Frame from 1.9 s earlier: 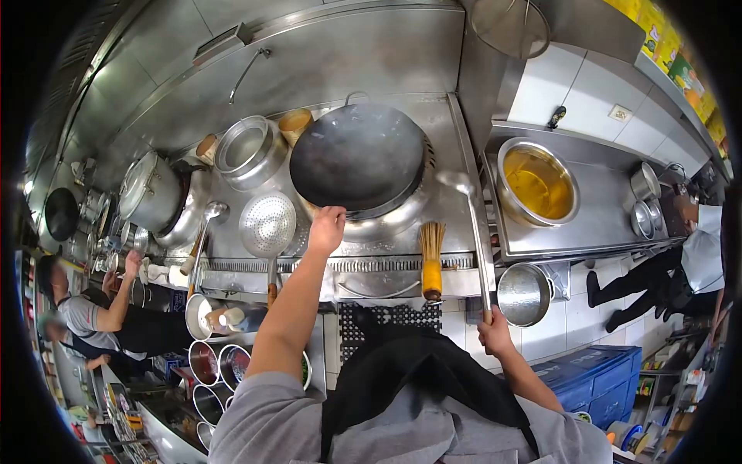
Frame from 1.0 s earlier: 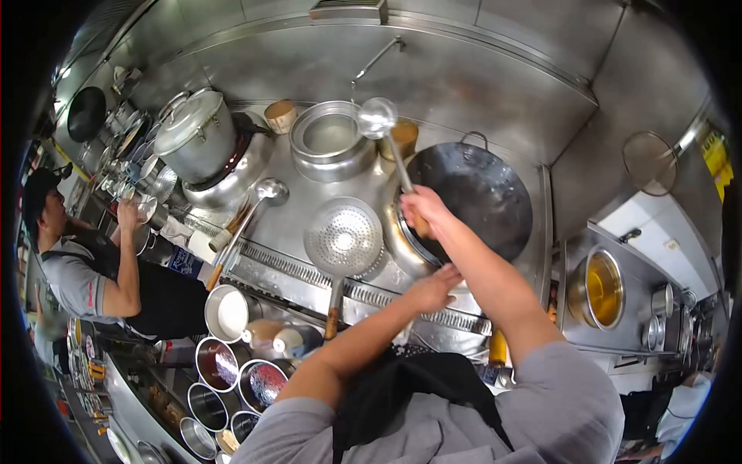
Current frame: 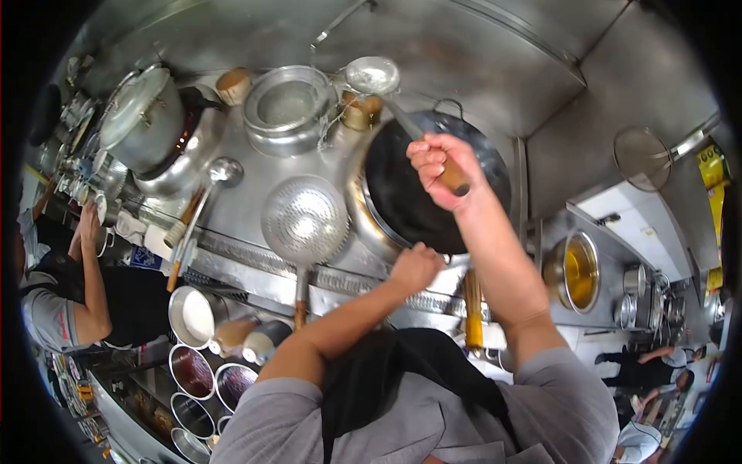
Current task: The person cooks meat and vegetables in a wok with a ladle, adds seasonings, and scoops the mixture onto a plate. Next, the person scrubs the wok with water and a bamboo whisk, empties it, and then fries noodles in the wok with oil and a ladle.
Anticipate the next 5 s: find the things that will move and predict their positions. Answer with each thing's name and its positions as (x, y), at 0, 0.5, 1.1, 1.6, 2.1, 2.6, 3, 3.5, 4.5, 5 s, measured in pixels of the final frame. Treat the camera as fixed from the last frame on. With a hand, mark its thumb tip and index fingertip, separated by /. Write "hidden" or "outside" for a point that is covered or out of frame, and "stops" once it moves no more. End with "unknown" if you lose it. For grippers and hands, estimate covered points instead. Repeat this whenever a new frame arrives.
long steel ladle with wooden handle: (405, 122) (507, 228) (393, 149) (289, 112) (419, 139) (502, 231) (467, 336) outside (521, 342) (517, 243)
small steel bowl: hidden hidden hidden hidden hidden hidden outside outside (455, 370) (457, 152)
bunch of pale noodles: hidden hidden hidden hidden hidden hidden outside outside (403, 310) (433, 183)
left hand: (434, 269)/(435, 263) (447, 269)/(448, 265) (425, 295)/(441, 261) (435, 289)/(444, 267) (423, 294)/(433, 260) (446, 289)/(440, 265) (385, 429)/(372, 420) outside (403, 361)/(398, 356) (431, 172)/(430, 164)
right hand: (430, 136)/(431, 145) (516, 269)/(513, 239) (400, 205)/(405, 166) (289, 114)/(291, 115) (450, 166)/(437, 148) (510, 294)/(514, 262) (506, 369)/(488, 349) outside (519, 402)/(511, 376) (534, 313)/(537, 289)

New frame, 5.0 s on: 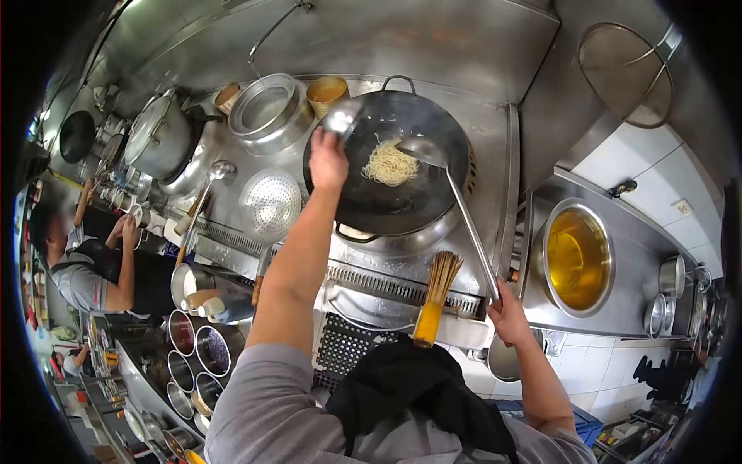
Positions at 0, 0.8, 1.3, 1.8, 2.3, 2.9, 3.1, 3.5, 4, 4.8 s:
long steel ladle with wooden handle: (466, 217) (387, 221) (368, 274) (428, 278) (397, 262) (402, 235) (416, 206) (381, 253) (373, 258) (390, 225)
small steel bowl: (342, 119) (215, 442) outside hidden hidden hidden hidden hidden hidden hidden
bunch of pale noodles: (391, 164) (391, 164) (391, 164) (391, 164) (358, 191) (381, 171) (382, 166) (365, 181) (375, 180) (378, 172)
off-white hand towel: hidden hidden hidden hidden hidden hidden (376, 333) (354, 340) (365, 339) (356, 338)
left hand: (340, 146)/(338, 139) (227, 429)/(226, 425) outside outside (321, 343)/(319, 334) (357, 329)/(346, 312) (375, 343)/(374, 338) (348, 344)/(351, 340) (346, 329)/(343, 316) (348, 244)/(353, 243)
right hand: (492, 309)/(499, 278) (403, 283)/(403, 251) (352, 286)/(357, 298) (435, 316)/(436, 292) (435, 328)/(428, 289) (446, 315)/(440, 272) (427, 283)/(433, 241) (402, 330)/(406, 289) (398, 332)/(398, 292) (395, 292)/(407, 248)

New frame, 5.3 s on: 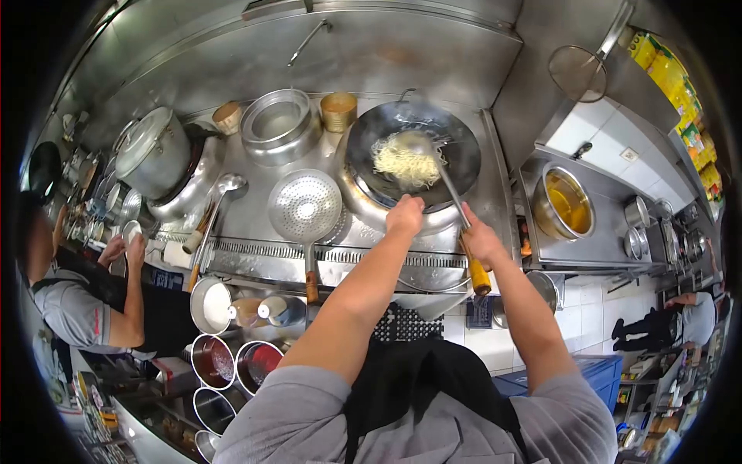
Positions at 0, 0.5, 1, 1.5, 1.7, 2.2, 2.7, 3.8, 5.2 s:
long steel ladle with wooden handle: (449, 188) (458, 197) (459, 185) (454, 194) (462, 191) (512, 234) (495, 269) (496, 278) (496, 278)
off-white hand towel: (431, 306) (431, 306) (431, 306) (431, 306) (431, 306) (431, 306) (416, 308) (448, 348) (424, 333)
left hand: (419, 209)/(421, 208) (421, 207)/(422, 205) (424, 206)/(424, 205) (424, 206)/(423, 205) (422, 205)/(422, 204) (412, 311)/(412, 304) (419, 337)/(411, 324) (449, 329)/(464, 324) (447, 337)/(436, 328)
right hand: (469, 238)/(467, 204) (494, 249)/(489, 216) (503, 237)/(494, 205) (484, 240)/(480, 211) (487, 247)/(491, 216) (500, 297)/(519, 270) (497, 314)/(499, 295) (474, 314)/(470, 306) (428, 330)/(433, 318)

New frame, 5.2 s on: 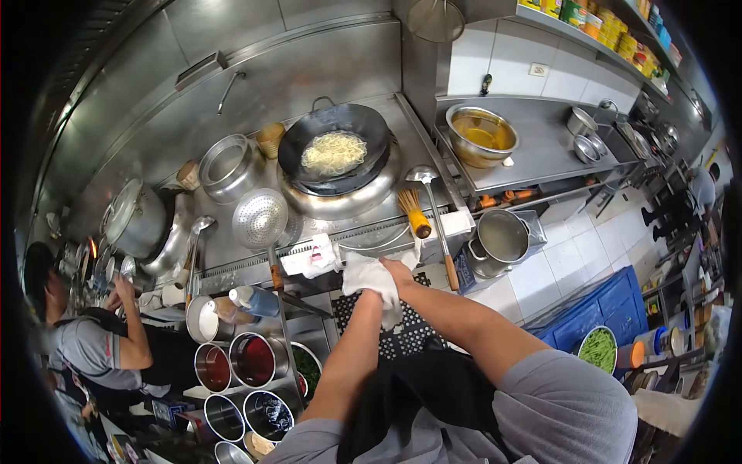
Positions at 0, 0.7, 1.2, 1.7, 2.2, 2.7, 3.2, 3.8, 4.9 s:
off-white hand towel: (371, 278) (380, 292) (387, 278) (376, 284) (403, 283) (381, 292) (399, 284) (405, 286) (383, 271)
left hand: (387, 272)/(376, 269) (398, 275)/(398, 274) (383, 263)/(392, 256) (360, 265)/(380, 256) (377, 274)/(361, 264) (394, 289)/(397, 285) (391, 274)/(396, 269) (404, 283)/(410, 287) (338, 338)/(339, 350)
right hand: (376, 276)/(380, 267) (398, 298)/(396, 293) (388, 262)/(381, 257) (377, 273)/(375, 276) (386, 282)/(390, 281) (370, 279)/(369, 278) (375, 285)/(375, 271) (403, 303)/(403, 297) (457, 261)/(454, 268)

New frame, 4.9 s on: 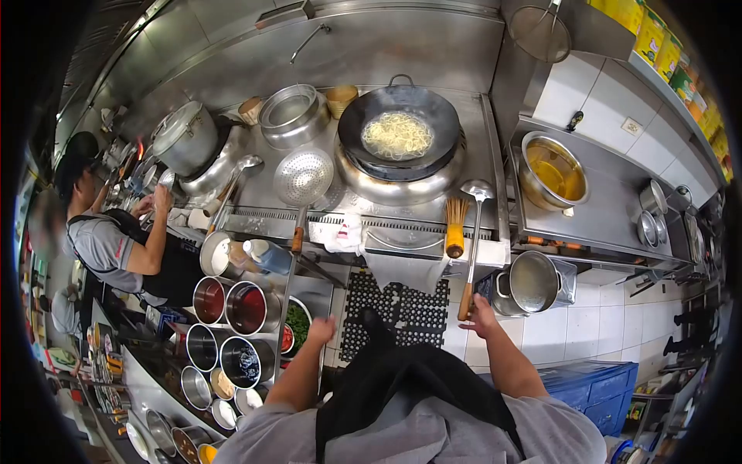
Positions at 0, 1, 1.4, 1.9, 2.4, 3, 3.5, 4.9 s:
long steel ladle with wooden handle: (475, 241) (426, 157) (404, 156) (411, 151) (408, 149) (423, 147) (411, 145) (418, 157)
bunch of pale noodles: (397, 136) (385, 133) (387, 132) (385, 134) (391, 132) (391, 132) (393, 132) (390, 121)
folded white cloth: (343, 233) (340, 224) (294, 215) (293, 207) (297, 215) (292, 225) (299, 202) (255, 189)
left hand: (333, 318)/(330, 329) (345, 223)/(341, 212) (289, 210)/(301, 214) (289, 199)/(305, 204) (300, 207)/(307, 211) (291, 216)/(302, 220) (294, 195)/(309, 198) (244, 186)/(265, 178)
right hand: (474, 296)/(470, 300) (422, 190)/(433, 171) (404, 171)/(405, 161) (417, 183)/(420, 158) (405, 176)/(412, 155) (417, 185)/(424, 158) (407, 173)/(417, 150) (415, 186)/(423, 163)

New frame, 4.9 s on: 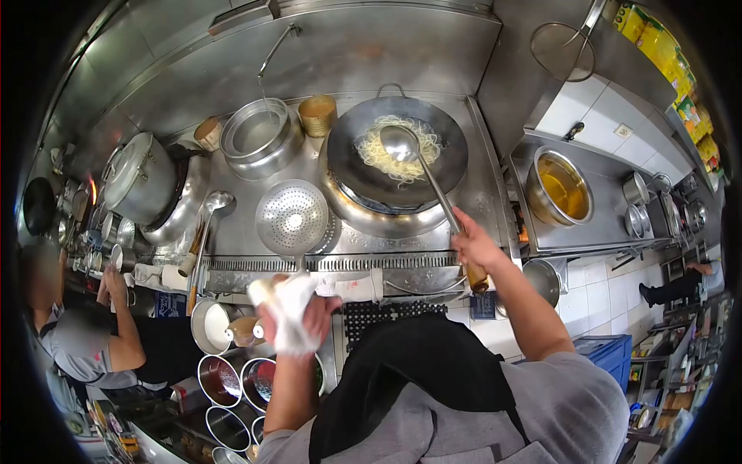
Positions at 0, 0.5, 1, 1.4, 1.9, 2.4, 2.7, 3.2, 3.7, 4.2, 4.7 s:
long steel ladle with wooden handle: (437, 194) (448, 200) (444, 204) (439, 197) (418, 194) (427, 182) (425, 191) (427, 187) (421, 186) (440, 175) (469, 205)
bunch of pale noodles: (398, 148) (398, 165) (406, 153) (395, 159) (393, 156) (396, 154) (403, 154) (393, 163) (385, 158) (388, 155) (407, 155)
folded white cloth: (288, 311) (194, 432) (212, 443) (177, 413) (286, 274) (342, 278) (339, 284) (326, 290) (320, 305) (376, 220) (393, 206)
left hand: (260, 297)/(289, 282) outside outside outside (263, 262)/(299, 253) (332, 262)/(349, 268) (330, 273)/(344, 275) (321, 275)/(329, 280) (313, 290)/(326, 297) (365, 204)/(380, 210) (395, 194)/(396, 199)
right hand: (452, 241)/(454, 208) (463, 243)/(462, 212) (453, 251)/(455, 219) (437, 240)/(447, 209) (425, 233)/(430, 209) (448, 205)/(442, 190) (441, 226)/(442, 206) (438, 215)/(441, 197) (412, 220)/(425, 196) (443, 240)/(454, 205) (491, 269)/(492, 239)

